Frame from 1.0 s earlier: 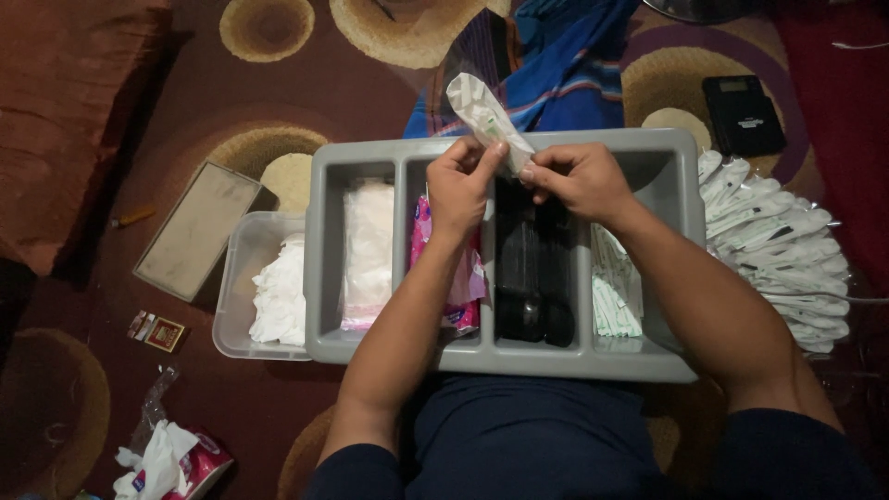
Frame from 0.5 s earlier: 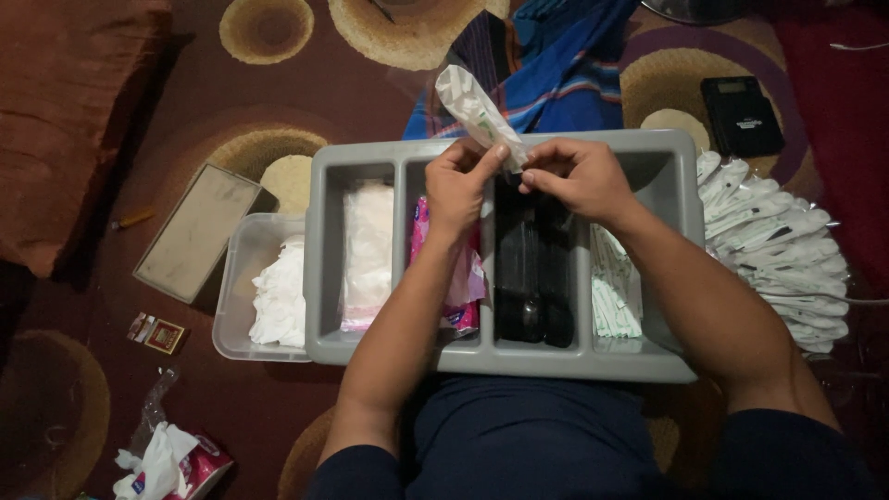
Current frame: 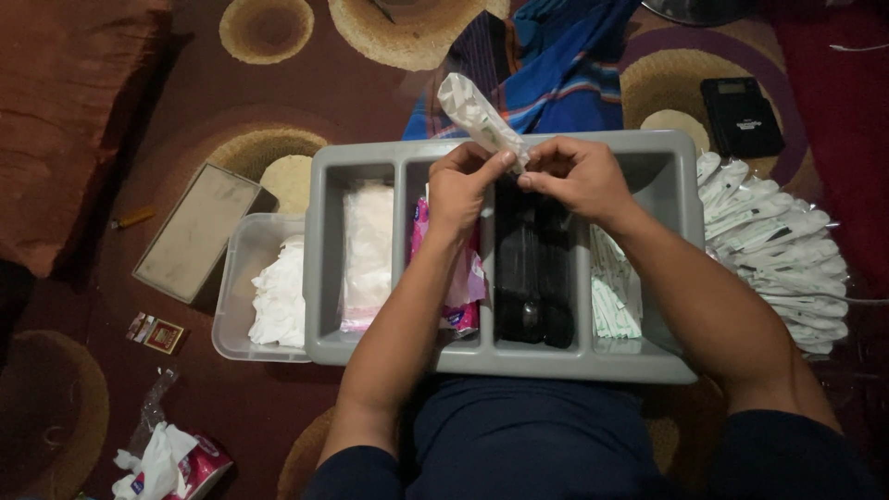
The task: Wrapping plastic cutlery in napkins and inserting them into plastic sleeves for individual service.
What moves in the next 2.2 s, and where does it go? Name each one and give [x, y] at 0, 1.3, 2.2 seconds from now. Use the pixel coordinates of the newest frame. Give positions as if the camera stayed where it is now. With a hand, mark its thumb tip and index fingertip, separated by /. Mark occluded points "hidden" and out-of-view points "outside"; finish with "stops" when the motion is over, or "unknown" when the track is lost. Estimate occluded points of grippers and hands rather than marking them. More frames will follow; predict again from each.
left hand: [512, 156]/[494, 163] [500, 137]/[495, 148] [504, 142]/[496, 148]
right hand: [527, 182]/[530, 161] [527, 175]/[531, 152] [531, 165]/[540, 146]

